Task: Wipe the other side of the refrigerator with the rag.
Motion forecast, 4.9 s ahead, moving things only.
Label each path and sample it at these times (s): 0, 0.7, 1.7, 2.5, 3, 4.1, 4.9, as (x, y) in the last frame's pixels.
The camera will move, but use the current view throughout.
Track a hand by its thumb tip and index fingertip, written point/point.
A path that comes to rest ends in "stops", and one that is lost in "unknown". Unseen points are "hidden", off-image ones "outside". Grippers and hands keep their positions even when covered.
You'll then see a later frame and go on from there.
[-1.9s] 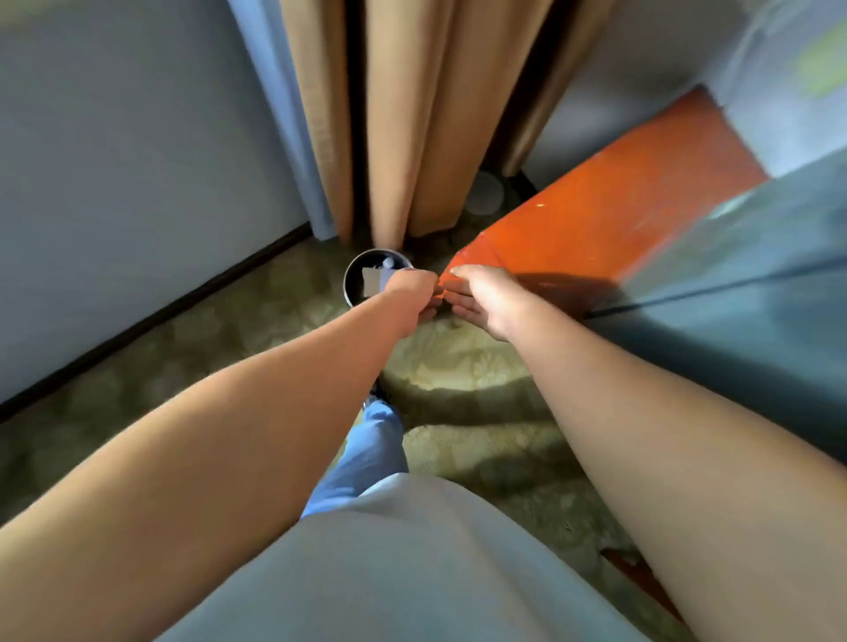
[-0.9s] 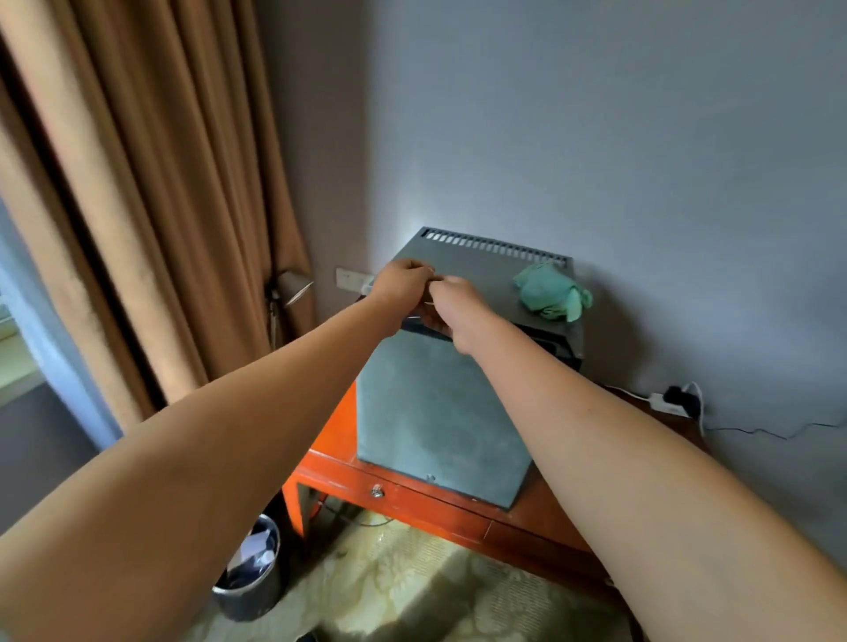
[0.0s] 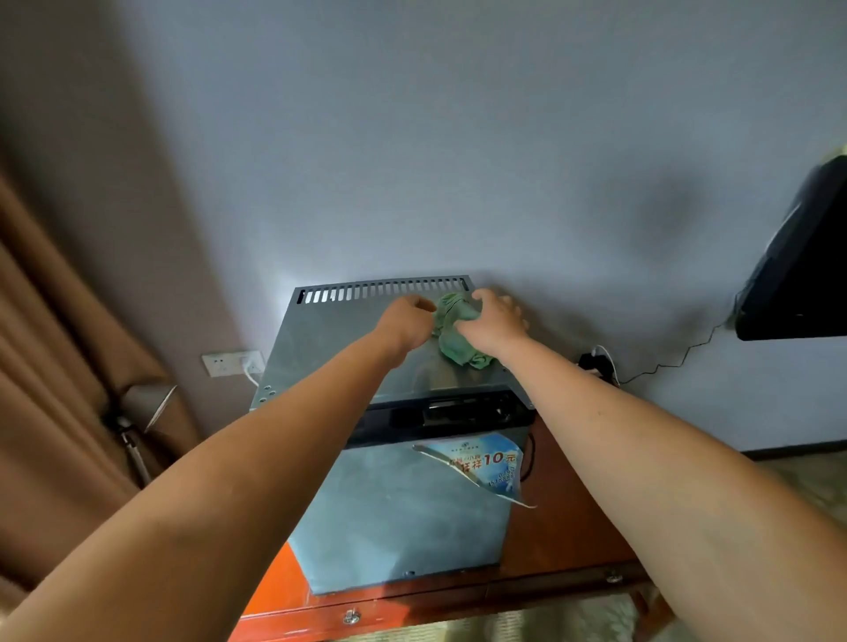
green rag: (461, 330) (493, 329) (528, 384) (530, 430) (540, 434) (539, 394) (543, 413)
left hand: (420, 319)/(434, 310) (457, 297)/(475, 293) (493, 340)/(490, 347) (494, 337)/(495, 349) (488, 341)/(480, 351) (490, 318)/(488, 345) (486, 320)/(484, 345)
right hand: (459, 322)/(475, 298) (478, 307)/(486, 310) (526, 357)/(522, 357) (516, 395)/(518, 393) (522, 400)/(521, 395) (526, 367)/(525, 357) (530, 377)/(523, 376)

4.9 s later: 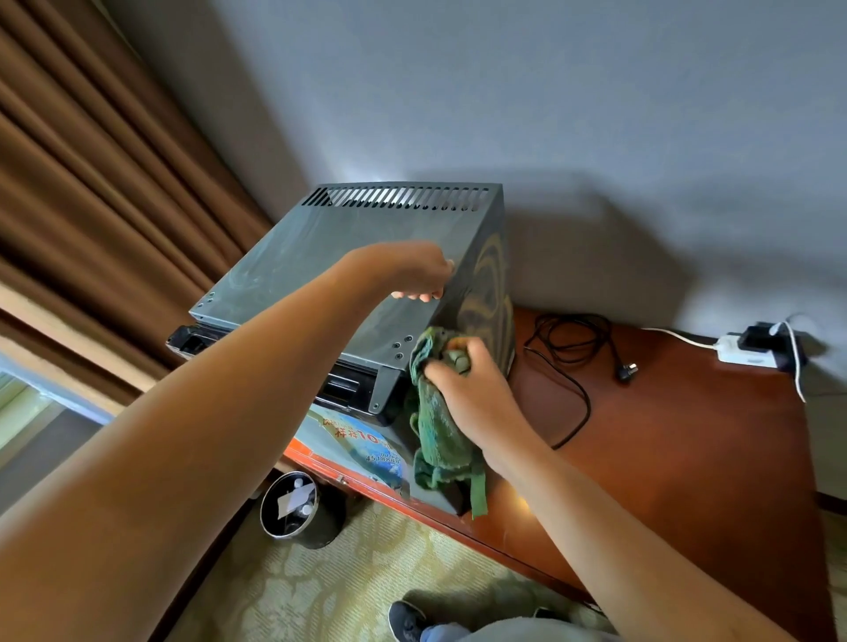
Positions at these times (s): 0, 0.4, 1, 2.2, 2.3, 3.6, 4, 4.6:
green rag: (442, 413) (448, 404) (465, 343) (468, 313) (471, 317) (501, 321) (497, 295) (498, 266)
left hand: (447, 263)/(431, 297) (451, 262)/(430, 296) (453, 255)/(430, 297) (451, 255)/(442, 288) (452, 254)/(437, 281) (441, 280)/(426, 288) (463, 247)/(457, 254) (459, 250)/(455, 256)
right hand: (428, 365)/(437, 357) (434, 350)/(441, 345) (459, 298)/(467, 288) (470, 274)/(474, 268) (479, 279)/(483, 273) (484, 278)/(482, 287) (486, 250)/(485, 249) (501, 239)/(505, 231)

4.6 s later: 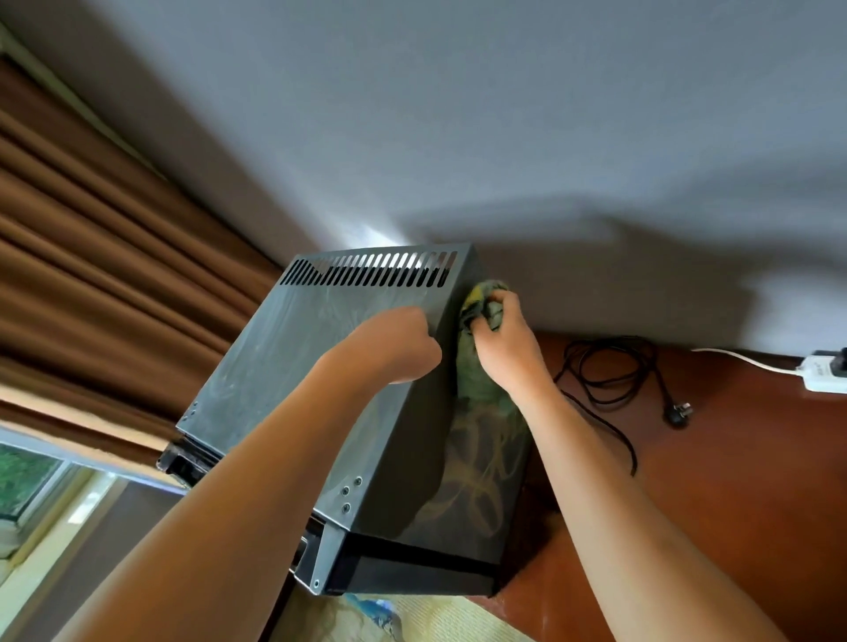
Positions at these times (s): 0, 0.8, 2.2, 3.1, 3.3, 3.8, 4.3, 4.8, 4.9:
green rag: (479, 344) (480, 324) (479, 294) (501, 390) (492, 343) (506, 363) (520, 385) (530, 396) (528, 385)
left hand: (421, 344)/(423, 345) (426, 338)/(424, 345) (432, 335)/(427, 345) (432, 340)/(429, 338) (430, 339)/(425, 342) (429, 343)/(426, 346) (457, 301)/(449, 305) (456, 305)/(453, 317) (460, 304)/(455, 316)
right hand: (477, 314)/(483, 299) (477, 285)/(480, 276) (462, 242)/(462, 238) (489, 345)/(476, 345) (495, 307)/(497, 285) (513, 328)/(508, 316) (515, 348)/(511, 347) (518, 358)/(518, 361) (511, 344)/(510, 349)

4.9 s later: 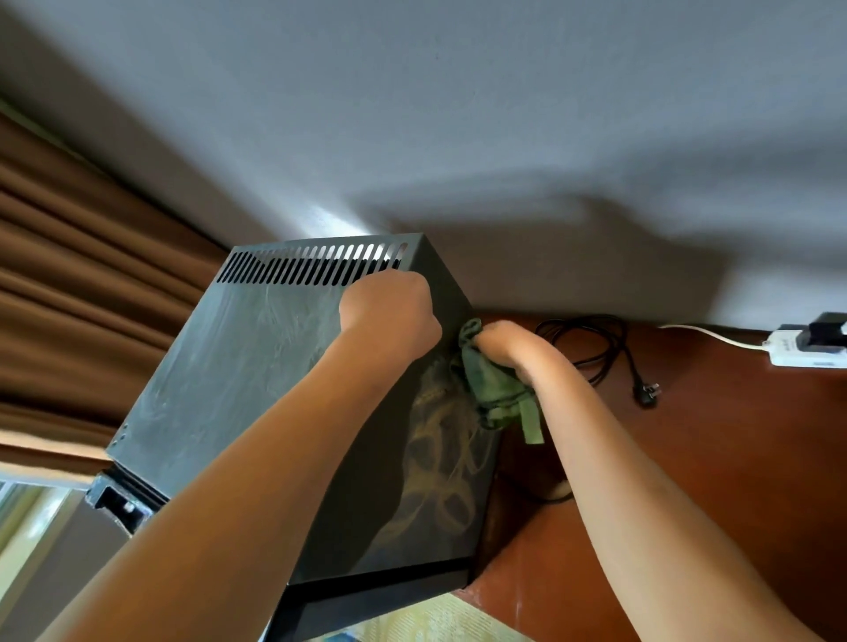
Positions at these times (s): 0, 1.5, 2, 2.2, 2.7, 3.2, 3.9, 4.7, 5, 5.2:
green rag: (494, 380) (457, 385) (467, 395) (460, 443) (451, 437) (448, 447) (424, 534) (427, 561) (449, 542) (420, 571)
left hand: (410, 305)/(404, 320) (414, 304)/(408, 310) (421, 285)/(404, 302) (421, 282)/(403, 298) (421, 280)/(404, 292) (407, 311)/(409, 307) (359, 398)/(347, 410) (353, 407)/(351, 419) stops
right hand: (474, 337)/(474, 341) (437, 322)/(430, 337) (449, 353)/(447, 363) (432, 391)/(439, 403) (426, 383)/(443, 387) (423, 393)/(429, 401) (398, 471)/(410, 481) (406, 503)/(407, 517) (421, 495)/(426, 512) (390, 515)/(398, 523)

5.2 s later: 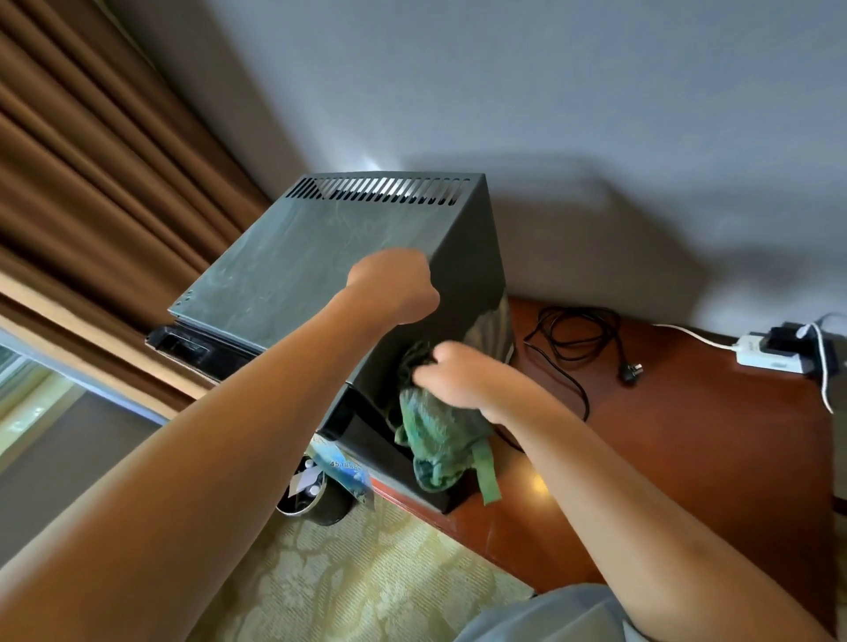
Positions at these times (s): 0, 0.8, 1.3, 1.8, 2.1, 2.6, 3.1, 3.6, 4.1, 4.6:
green rag: (441, 424) (410, 474) (386, 468) (357, 478) (382, 545) (348, 506) (377, 517) (411, 504) (416, 479) (418, 465)
left hand: (414, 287)/(410, 295) (414, 299)/(411, 292) (385, 327)/(378, 321) (373, 352)/(370, 339) (364, 363)/(366, 347) (344, 362)/(366, 347) (343, 378)/(377, 363) (405, 410)/(431, 394) (411, 393)/(430, 387) (425, 401)/(436, 382)
right hand: (425, 376)/(428, 386) (395, 422)/(404, 416) (380, 421)/(386, 398) (358, 453)/(363, 424) (379, 499)/(385, 483) (353, 460)/(355, 429) (387, 472)/(382, 455) (424, 462)/(419, 471) (419, 427)/(415, 417) (424, 397)/(418, 392)

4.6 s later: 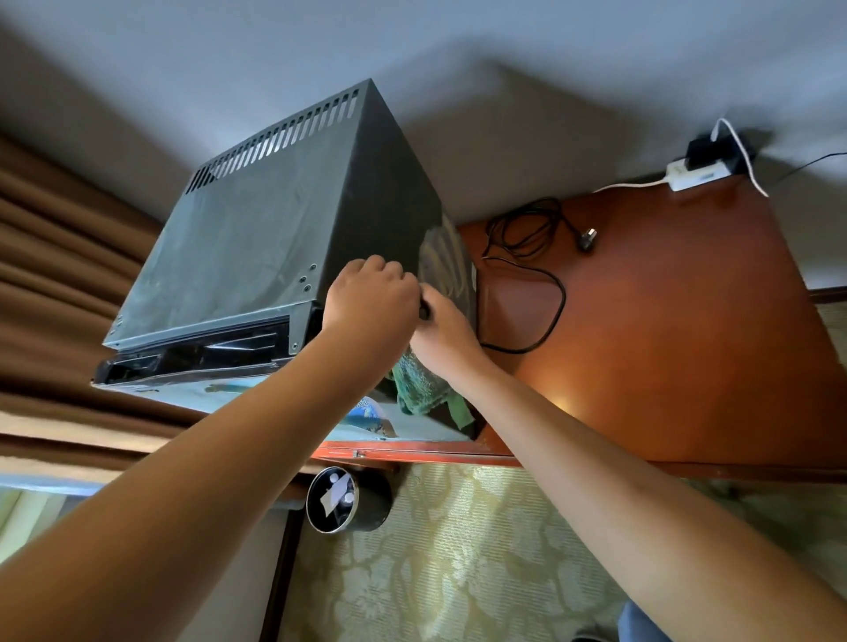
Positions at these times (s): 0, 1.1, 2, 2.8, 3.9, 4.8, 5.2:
green rag: (421, 376) (432, 322) (444, 317) (437, 263) (460, 311) (469, 267) (476, 260)
left hand: (400, 303)/(404, 285) (404, 233)/(401, 224) (404, 224)/(404, 220) (422, 217)/(421, 198) (433, 221)/(429, 205) (446, 213)/(439, 192) (452, 208)/(443, 186)
right hand: (399, 308)/(392, 307) (435, 285)/(432, 283) (436, 281)/(438, 282) (430, 231)/(428, 223) (444, 275)/(436, 282) (450, 235)/(444, 248) (451, 224)/(450, 236)

